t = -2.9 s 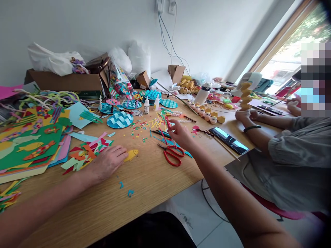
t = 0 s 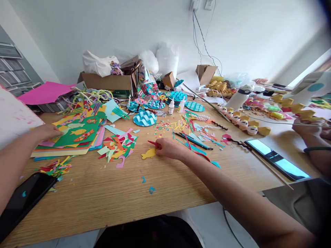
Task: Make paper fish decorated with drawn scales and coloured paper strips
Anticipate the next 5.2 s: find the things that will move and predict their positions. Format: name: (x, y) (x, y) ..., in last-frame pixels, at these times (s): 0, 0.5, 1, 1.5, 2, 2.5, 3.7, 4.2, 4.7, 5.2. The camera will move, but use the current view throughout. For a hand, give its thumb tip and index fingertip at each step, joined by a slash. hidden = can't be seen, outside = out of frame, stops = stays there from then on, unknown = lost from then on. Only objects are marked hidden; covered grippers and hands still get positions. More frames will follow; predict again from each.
yellow paper fish: (150, 154) (149, 153) (150, 151) (151, 150) (151, 150) (152, 148) (132, 144) (68, 133) (80, 134) (80, 134)
red and white pen: (155, 144) (153, 145) (155, 145) (155, 145) (155, 142) (157, 139) (146, 137) (167, 143) (181, 137) (208, 149)
light green paper fish: (62, 130) (62, 130) (62, 130) (62, 130) (61, 133) hidden (154, 171) (154, 171) (154, 171) (161, 174)
right hand: (159, 153)/(157, 151) (158, 152)/(157, 151) (159, 153)/(156, 149) (158, 152)/(158, 151) (157, 151)/(155, 147) (160, 148)/(155, 144) (148, 146)/(145, 145) (166, 152)/(165, 152) (181, 144)/(177, 145) (208, 151)/(204, 154)

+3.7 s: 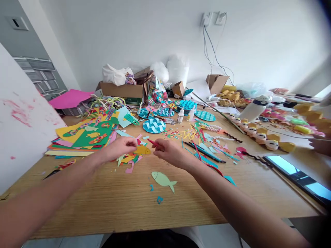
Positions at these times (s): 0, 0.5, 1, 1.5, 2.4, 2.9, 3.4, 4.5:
yellow paper fish: (142, 150) (85, 135) (93, 137) stops
red and white pen: (156, 145) (177, 152) (191, 146) (218, 161) (241, 178) stops
light green paper fish: (163, 180) (163, 180) (163, 180) (170, 183) (162, 178) (162, 179) (166, 170) (170, 170)
left hand: (137, 148)/(134, 148) (84, 132)/(80, 135) (104, 125)/(104, 123) (163, 185)/(172, 185) (158, 172)/(160, 171) (155, 175)/(155, 174) (155, 178)/(158, 179) (159, 180)/(170, 177)
right hand: (157, 154)/(154, 152) (176, 161)/(174, 161) (191, 154)/(187, 155) (220, 164)/(215, 167) (207, 173)/(205, 174) (171, 185)/(169, 178) (175, 170)/(172, 171) (200, 149)/(196, 150)

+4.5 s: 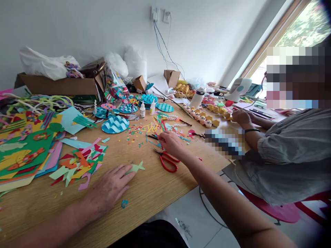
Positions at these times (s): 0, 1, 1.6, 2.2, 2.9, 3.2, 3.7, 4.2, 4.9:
light green paper fish: (134, 168) (134, 165) (131, 168) (124, 170) (130, 169) (128, 171) stops
white glue bottle: (143, 110) hidden (139, 128) (128, 152) (148, 144) (136, 154) (133, 156) (131, 157) (129, 158)
left hand: (124, 182)/(136, 175) (130, 173)/(137, 172) (131, 167)/(134, 158) (125, 151)/(130, 147) (115, 176)/(124, 177) (117, 184)/(126, 178) stops

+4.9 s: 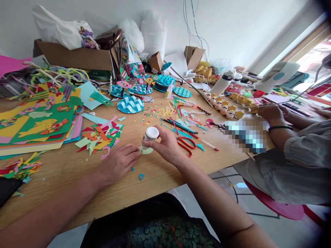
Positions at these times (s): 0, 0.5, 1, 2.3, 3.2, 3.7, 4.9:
right hand: (142, 141)/(147, 140) (145, 143)/(151, 140) (144, 143)/(151, 139) (142, 144)/(149, 140) (142, 142)/(148, 137) (146, 141)/(152, 137) (148, 146)/(153, 142)

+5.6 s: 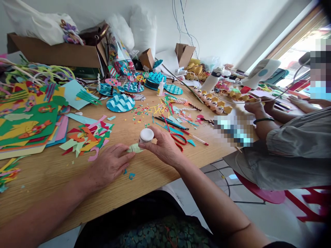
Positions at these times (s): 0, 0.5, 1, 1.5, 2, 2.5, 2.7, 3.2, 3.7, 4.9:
white glue bottle: (145, 138) (139, 137) (136, 137) (140, 139) (137, 136) (139, 135) (147, 133) (146, 137) (145, 140) (145, 137)
right hand: (137, 145)/(142, 142) (132, 143)/(138, 139) (130, 143)/(137, 139) (133, 146)/(139, 142) (129, 142)/(135, 137) (133, 140)/(139, 136) (137, 140)/(144, 137) (139, 143)/(144, 139) (138, 145)/(143, 142) (137, 141)/(144, 139)

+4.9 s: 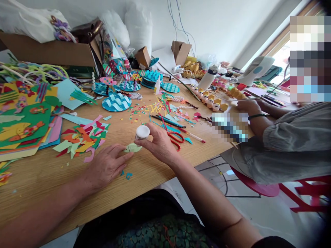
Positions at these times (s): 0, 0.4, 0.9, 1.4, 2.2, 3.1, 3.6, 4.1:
white glue bottle: (141, 136) (140, 133) (133, 133) (131, 133) (141, 130) (144, 134) stops
right hand: (134, 140)/(140, 138) (132, 139)/(140, 136) (126, 138)/(134, 135) (123, 139)/(132, 136) (132, 136)/(139, 132) (135, 139)/(143, 136) (135, 140)/(142, 137) (134, 141)/(141, 138)

